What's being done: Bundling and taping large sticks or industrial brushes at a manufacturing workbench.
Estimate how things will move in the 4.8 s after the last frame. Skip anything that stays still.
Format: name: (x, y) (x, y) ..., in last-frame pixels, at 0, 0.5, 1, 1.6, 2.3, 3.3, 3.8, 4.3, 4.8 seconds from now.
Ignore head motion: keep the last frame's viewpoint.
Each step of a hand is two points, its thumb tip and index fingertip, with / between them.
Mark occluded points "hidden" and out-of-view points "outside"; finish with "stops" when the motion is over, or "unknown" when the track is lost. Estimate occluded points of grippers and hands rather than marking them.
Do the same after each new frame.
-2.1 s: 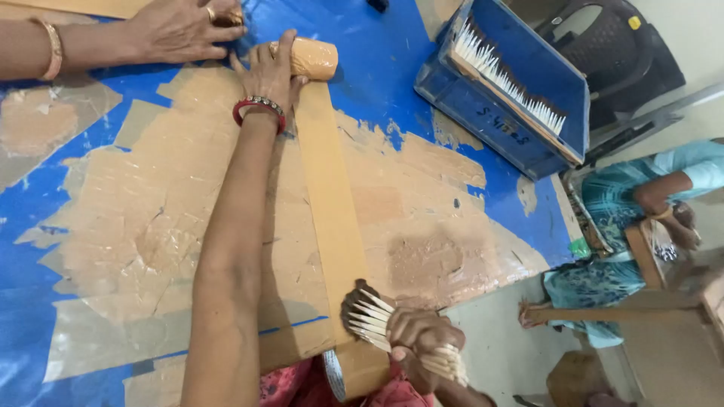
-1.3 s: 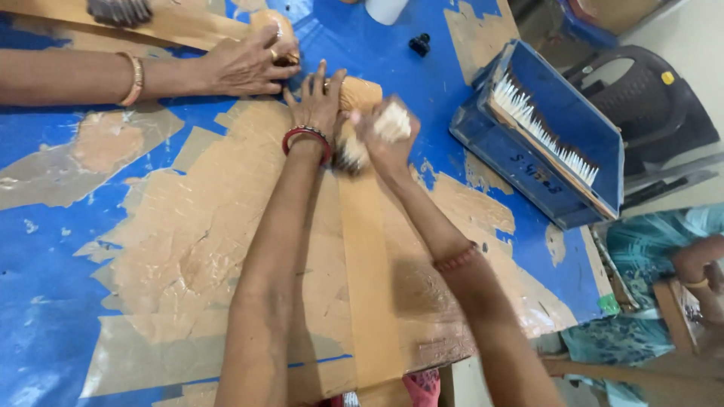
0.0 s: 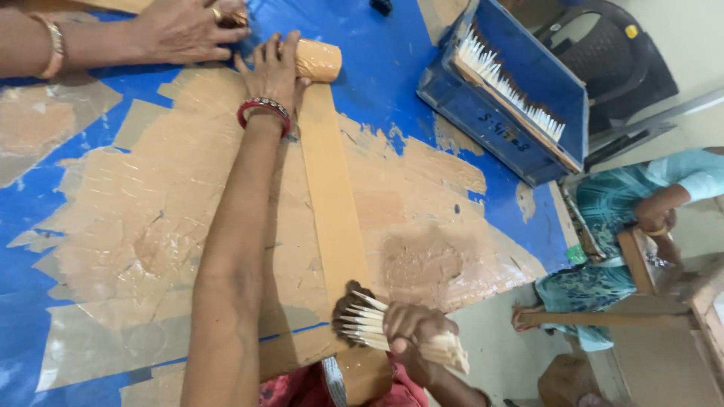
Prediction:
wound wad of brown tape: (313, 61) (305, 55) (301, 45) (303, 56) (308, 56) (309, 57) (305, 61) (305, 55) (300, 47)
bundle of wooden paintbrushes: (398, 331) (353, 169) (315, 67) (386, 314) (373, 234) (333, 111) (417, 355) (380, 207) (318, 62)
left hand: (306, 80)/(293, 30) (300, 75)/(284, 26) (290, 86)/(287, 25) (298, 76)/(282, 26) (301, 78)/(285, 28) (303, 77)/(286, 27) (300, 82)/(285, 32) stops
right hand: (396, 339)/(410, 341) (347, 159)/(357, 153) (309, 48)/(321, 43) (397, 311)/(404, 307) (402, 253)/(380, 240) (318, 100)/(337, 97) (409, 385)/(433, 378) (376, 201)/(374, 206) (314, 44)/(326, 37)

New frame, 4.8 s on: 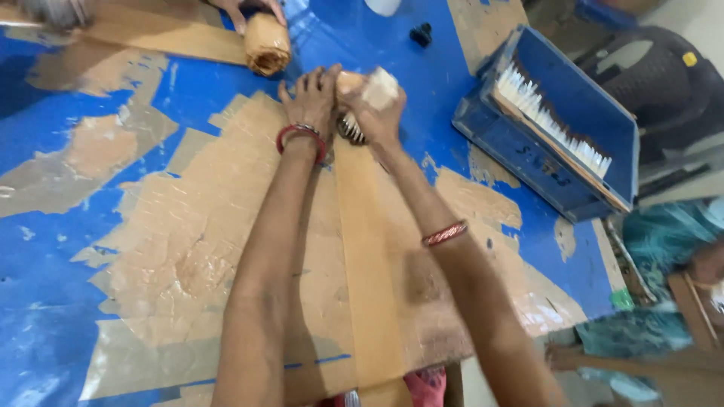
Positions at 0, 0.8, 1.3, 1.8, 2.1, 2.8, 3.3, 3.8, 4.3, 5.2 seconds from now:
wound wad of brown tape: (350, 85) (354, 99) (355, 101) (351, 102) (354, 101) (359, 102) (357, 101) (358, 100) (359, 99) (353, 97)
bundle of wooden paintbrushes: (368, 104) (444, 406) (470, 281) (472, 262) stops
bundle of wooden paintbrushes: hidden hidden hidden hidden hidden (494, 96) (499, 88) (512, 83) (504, 81) (494, 159)
right hand: (364, 85)/(375, 78) outside (435, 288)/(438, 276) (428, 273)/(452, 229) (513, 134)/(552, 116) (475, 107)/(515, 100) (474, 110)/(506, 99) (488, 102)/(521, 91) (492, 105)/(501, 97) (468, 151)/(481, 140)

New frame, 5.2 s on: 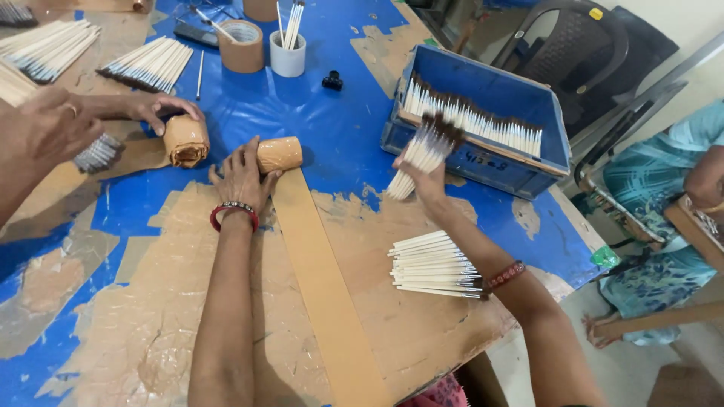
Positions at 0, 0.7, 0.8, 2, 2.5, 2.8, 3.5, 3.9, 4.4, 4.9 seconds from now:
wound wad of brown tape: (278, 154) (282, 156) (282, 155) hidden hidden (332, 191) stops
bundle of wooden paintbrushes: (423, 156) (375, 181) (382, 184) (361, 185) (364, 186) (387, 165) (493, 165) (477, 166) (479, 167) (482, 171)
single wooden paintbrush: hidden hidden hidden hidden (391, 197) (411, 84) hidden hidden hidden (428, 81)
left hand: (279, 174)/(255, 137) (281, 176)/(273, 141) (282, 177)/(275, 139) (410, 210)/(415, 162) (410, 197)/(399, 177) (404, 91)/(387, 78) (439, 104)/(436, 92) (450, 120)/(412, 125) (439, 128)/(420, 126) (437, 87)/(432, 77)
right hand: (398, 159)/(407, 145) (363, 217)/(375, 210) (362, 224)/(372, 205) (342, 218)/(348, 200) (339, 227)/(346, 192) (354, 197)/(356, 200) (447, 168)/(448, 171) (436, 171)/(433, 188) (438, 172)/(437, 185) (443, 172)/(443, 172)

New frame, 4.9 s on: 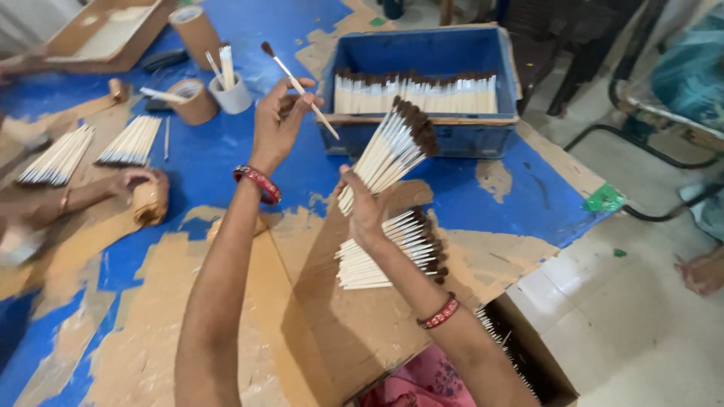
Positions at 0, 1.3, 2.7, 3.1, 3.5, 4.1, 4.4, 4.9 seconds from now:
wound wad of brown tape: (251, 226) (222, 197) (230, 186) (231, 186) (234, 186) stops
bundle of wooden paintbrushes: (387, 156) (317, 196) (263, 186) (225, 201) (202, 215) (210, 214) (250, 257) (312, 404)
left hand: (307, 92)/(308, 83) (229, 212)/(215, 180) (247, 200)/(216, 173) (248, 201)/(216, 174) (250, 202)/(220, 173) (249, 197)/(221, 170) stops
right hand: (344, 169)/(348, 168) (287, 227)/(297, 217) (283, 170)/(267, 163) (197, 199)/(212, 184) (162, 187)/(185, 182) (191, 197)/(204, 200) (242, 234)/(264, 241) outside

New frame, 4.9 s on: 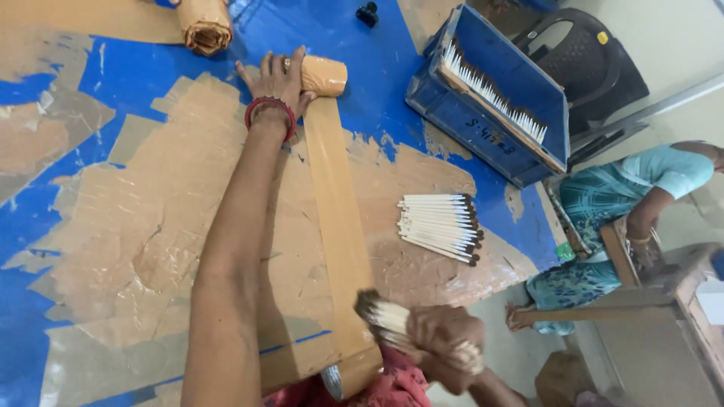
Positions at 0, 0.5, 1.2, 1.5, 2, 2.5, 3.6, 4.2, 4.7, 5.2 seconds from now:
bundle of wooden paintbrushes: (415, 331) (413, 220) (381, 74) (393, 117) (396, 260) (456, 315) (372, 89) (353, 121) (404, 329) (393, 268)
right hand: (419, 354)/(443, 354) (403, 215)/(405, 219) (350, 53)/(365, 61) (358, 102)/(378, 102) (392, 261)/(408, 262) (444, 339)/(450, 340) (349, 71)/(363, 75) (355, 103)/(365, 112) (422, 333)/(436, 339) (392, 272)/(400, 283)

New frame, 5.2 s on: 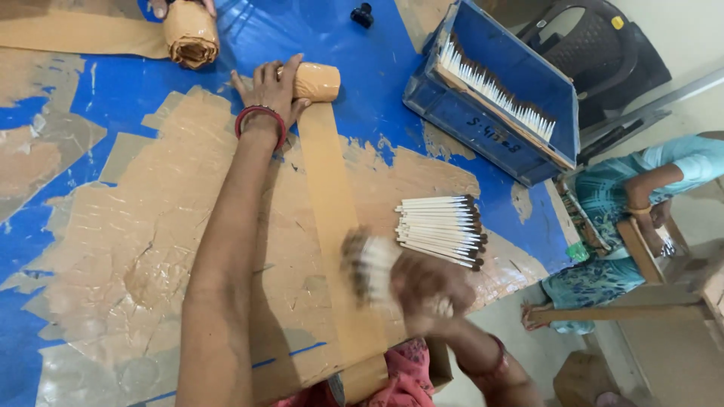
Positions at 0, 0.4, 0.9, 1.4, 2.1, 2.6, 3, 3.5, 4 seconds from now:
wound wad of brown tape: (315, 83) (315, 80) (302, 77) (311, 82) (315, 85) (316, 86) (318, 84) (320, 96) (322, 118)
bundle of wooden paintbrushes: (393, 279) (348, 153) (322, 107) (387, 245) (400, 274) (335, 128) (351, 106) (415, 158) (425, 154)
left hand: (307, 103)/(296, 53) (307, 101)/(294, 50) (303, 101)/(297, 54) (303, 106)/(294, 57) (306, 106)/(298, 56) (307, 107)/(298, 58) (309, 108)/(306, 58) (313, 113)/(321, 84) (329, 99)/(317, 92)
right hand: (392, 283)/(401, 295) (347, 115)/(360, 124) (308, 70)/(320, 75) (385, 233)/(392, 234) (393, 270)/(394, 292) (324, 91)/(342, 98) (330, 97)/(343, 90) (369, 165)/(384, 137) (371, 158)/(384, 119)

